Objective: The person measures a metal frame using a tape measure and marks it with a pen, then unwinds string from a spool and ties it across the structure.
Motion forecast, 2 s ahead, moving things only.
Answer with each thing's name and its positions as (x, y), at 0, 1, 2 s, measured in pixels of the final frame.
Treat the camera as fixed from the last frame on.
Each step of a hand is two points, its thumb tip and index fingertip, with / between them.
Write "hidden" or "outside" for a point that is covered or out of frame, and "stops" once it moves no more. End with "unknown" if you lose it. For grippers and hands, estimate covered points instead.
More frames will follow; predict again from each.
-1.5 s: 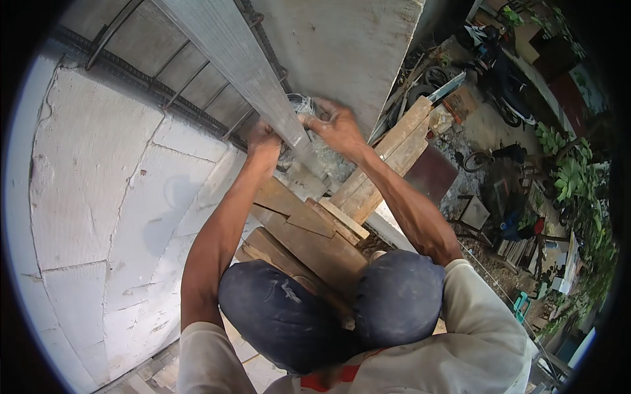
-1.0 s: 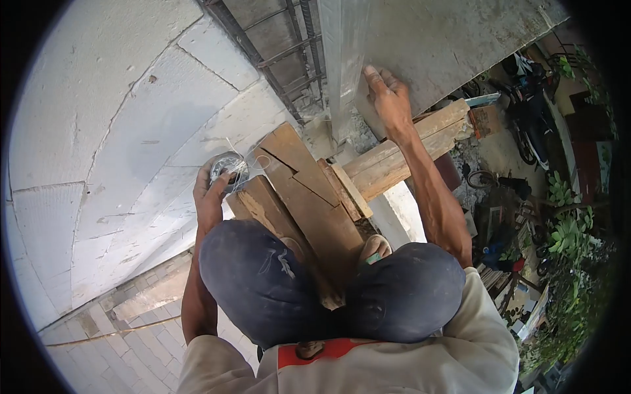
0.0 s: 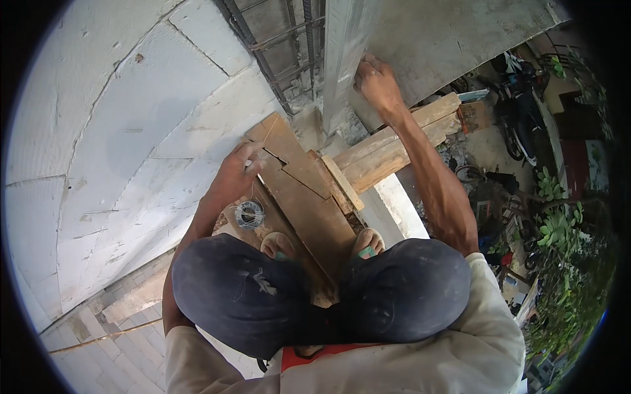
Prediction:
thin white string line: (252, 185) (284, 125) (291, 120)
left hand: (260, 164)/(259, 143) (329, 75)/(330, 67) (321, 72)/(325, 72)
right hand: (359, 62)/(347, 59) (357, 63)/(345, 63) (348, 69)/(336, 72)

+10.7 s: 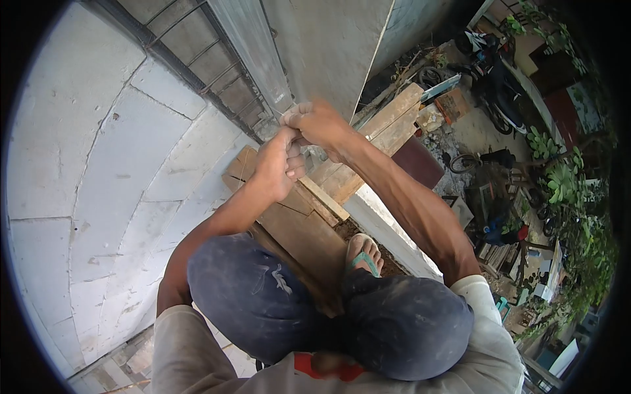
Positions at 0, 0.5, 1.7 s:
thin white string line: (291, 116) (303, 143) (301, 100)
left hand: (295, 130)/(296, 139) (296, 148)/(286, 159) (241, 80)/(240, 88)
right hand: (286, 118)/(285, 124) (294, 111)/(286, 114) (308, 103)/(298, 104)

